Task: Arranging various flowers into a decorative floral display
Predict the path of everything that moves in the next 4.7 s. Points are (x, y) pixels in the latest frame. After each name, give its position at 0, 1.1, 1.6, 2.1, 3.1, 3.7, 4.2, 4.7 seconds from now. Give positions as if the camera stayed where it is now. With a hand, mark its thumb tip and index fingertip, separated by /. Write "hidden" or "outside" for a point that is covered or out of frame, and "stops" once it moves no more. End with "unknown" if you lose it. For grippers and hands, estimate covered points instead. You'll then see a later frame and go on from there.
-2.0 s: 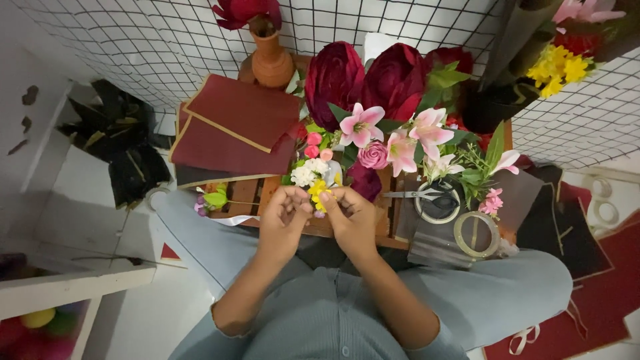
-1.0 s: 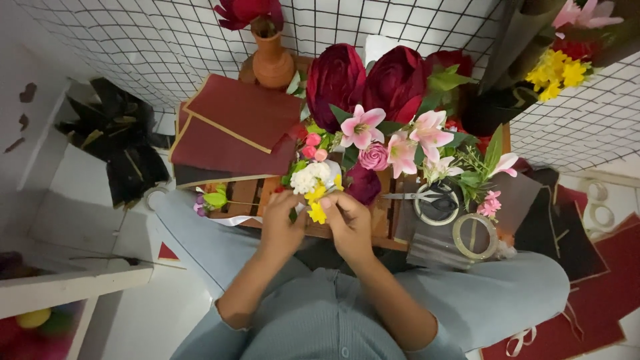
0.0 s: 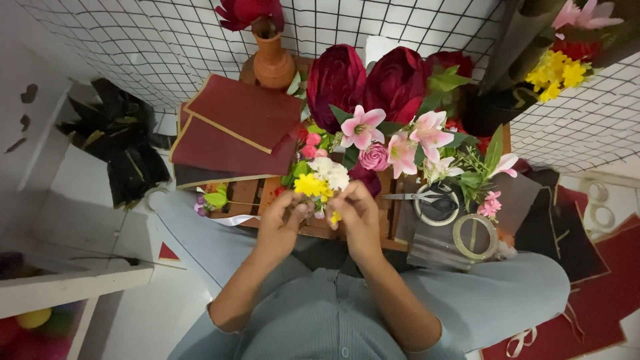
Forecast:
small bunch of white and yellow flowers: (320, 184) (296, 180) (296, 180) (304, 180) (309, 177) (301, 175) (304, 175) (320, 180)
left hand: (305, 206)/(311, 204) (320, 214)/(316, 199) (325, 203)/(320, 199) (326, 204)/(324, 208) (330, 208)/(324, 216) (314, 198)/(312, 208) (317, 203)/(312, 210) (306, 208)/(318, 201)
right hand: (335, 196)/(337, 201) (329, 197)/(329, 204) (333, 195)/(335, 205) (325, 200)/(323, 203) (328, 196)/(327, 206) (319, 199)/(323, 184) (317, 200)/(320, 199) (345, 180)/(335, 192)

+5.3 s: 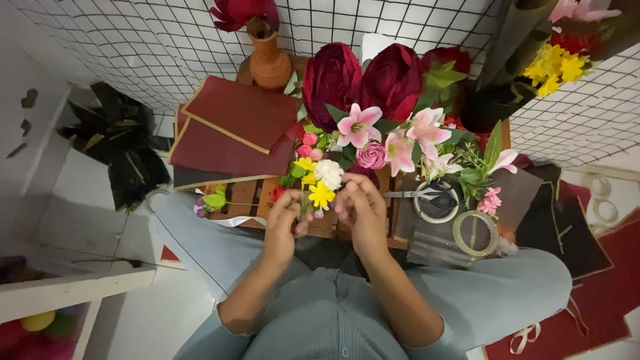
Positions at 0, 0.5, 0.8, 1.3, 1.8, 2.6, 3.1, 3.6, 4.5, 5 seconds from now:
left hand: (297, 206)/(303, 196) (300, 205)/(304, 199) (294, 202)/(295, 191) (311, 208)/(313, 200) (326, 212)/(320, 200) (320, 208)/(318, 202) (324, 211)/(324, 207) (315, 201)/(313, 198) (316, 206)/(317, 201) (308, 197)/(310, 196)
right hand: (352, 181)/(341, 181) (324, 197)/(324, 203) (316, 208)/(321, 204) (328, 192)/(348, 180) (339, 186)/(340, 193) (317, 205)/(322, 203) (327, 196)/(326, 195) (339, 189)/(341, 189) (319, 195)/(331, 200) (312, 203)/(349, 163)

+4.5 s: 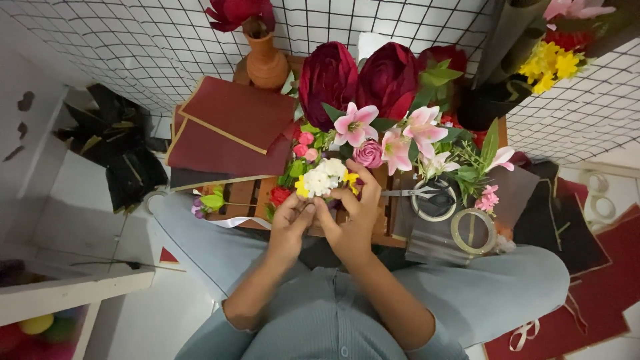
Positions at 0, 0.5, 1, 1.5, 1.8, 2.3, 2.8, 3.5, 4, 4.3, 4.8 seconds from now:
small bunch of white and yellow flowers: (324, 183) (318, 179) (326, 181) (338, 182) (336, 176) (340, 173) (348, 178) (349, 187) stops
left hand: (313, 206)/(313, 201) (305, 197)/(307, 196) (315, 203)/(315, 204) (315, 204)/(317, 196) (316, 207)/(320, 202) (318, 208)/(322, 205) (316, 206)/(322, 205) (321, 211)/(325, 219) (320, 215)/(325, 223) (321, 214)/(323, 222) (330, 214)/(330, 217)
right hand: (315, 195)/(328, 200) (308, 203)/(346, 162) (311, 198)/(328, 199) (320, 200)/(325, 195) (326, 198)/(336, 192) (330, 191)/(336, 196) (324, 197)/(333, 200) (324, 207)/(328, 211) (332, 205)/(334, 210) (338, 204)/(343, 211) (330, 205)/(333, 198)

